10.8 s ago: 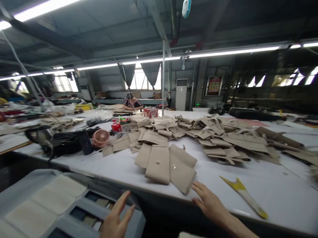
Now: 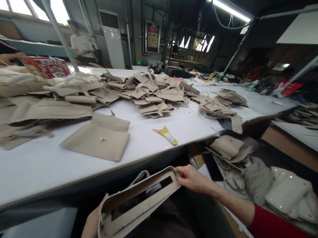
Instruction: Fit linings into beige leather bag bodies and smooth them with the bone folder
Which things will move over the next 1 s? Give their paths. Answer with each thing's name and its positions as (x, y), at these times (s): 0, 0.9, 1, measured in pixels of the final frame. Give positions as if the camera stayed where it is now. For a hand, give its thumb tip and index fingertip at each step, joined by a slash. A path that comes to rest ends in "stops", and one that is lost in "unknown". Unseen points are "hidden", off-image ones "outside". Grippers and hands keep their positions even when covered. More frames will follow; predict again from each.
beige leather bag body: (139, 204) (144, 196) (144, 195)
left hand: (109, 201)/(110, 207) (102, 197)/(107, 216) (101, 198)/(103, 223)
right hand: (179, 179)/(178, 182) (174, 174)/(178, 185) (174, 174)/(178, 184)

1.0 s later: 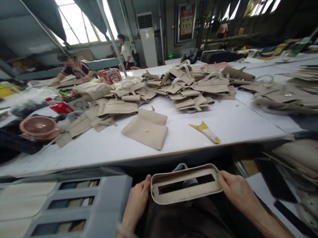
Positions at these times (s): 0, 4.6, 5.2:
beige leather bag body: (185, 185) hidden (184, 197)

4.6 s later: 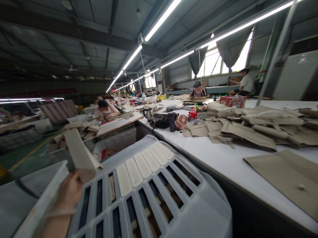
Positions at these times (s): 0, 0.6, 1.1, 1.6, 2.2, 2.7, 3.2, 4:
cream bag lining insert: (80, 155) outside hidden hidden outside hidden hidden hidden

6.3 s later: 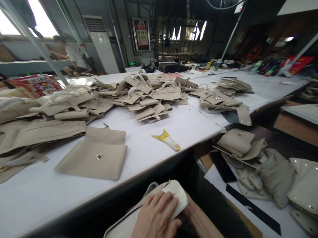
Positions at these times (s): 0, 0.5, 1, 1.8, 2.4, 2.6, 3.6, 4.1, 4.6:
beige leather bag body: (145, 213) (147, 209) (146, 212) (143, 215) (142, 220) (142, 220) (146, 213) (144, 213) (150, 215)
cream bag lining insert: (148, 214) (149, 211) (148, 214) (144, 216) (144, 220) (144, 220) (148, 214) (152, 212) (155, 213)
left hand: (181, 223)/(180, 200) (185, 221)/(181, 194) (192, 223)/(182, 197) (190, 220)/(179, 191) (191, 216)/(183, 192) (187, 213)/(182, 195) (180, 207)/(181, 199) (161, 204)/(168, 199) (169, 181)/(168, 188)

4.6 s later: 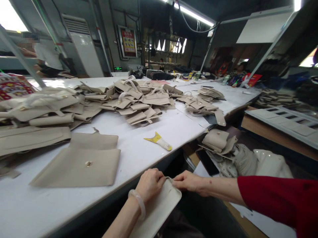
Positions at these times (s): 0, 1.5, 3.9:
beige leather bag body: (151, 210) (142, 220) (146, 221)
cream bag lining insert: (155, 208) (146, 217) (147, 219)
left hand: (165, 177)/(165, 184) (148, 194)/(148, 194) (167, 196)/(166, 184)
right hand: (170, 186)/(172, 192) (171, 186)/(172, 191) (140, 182)/(145, 190)

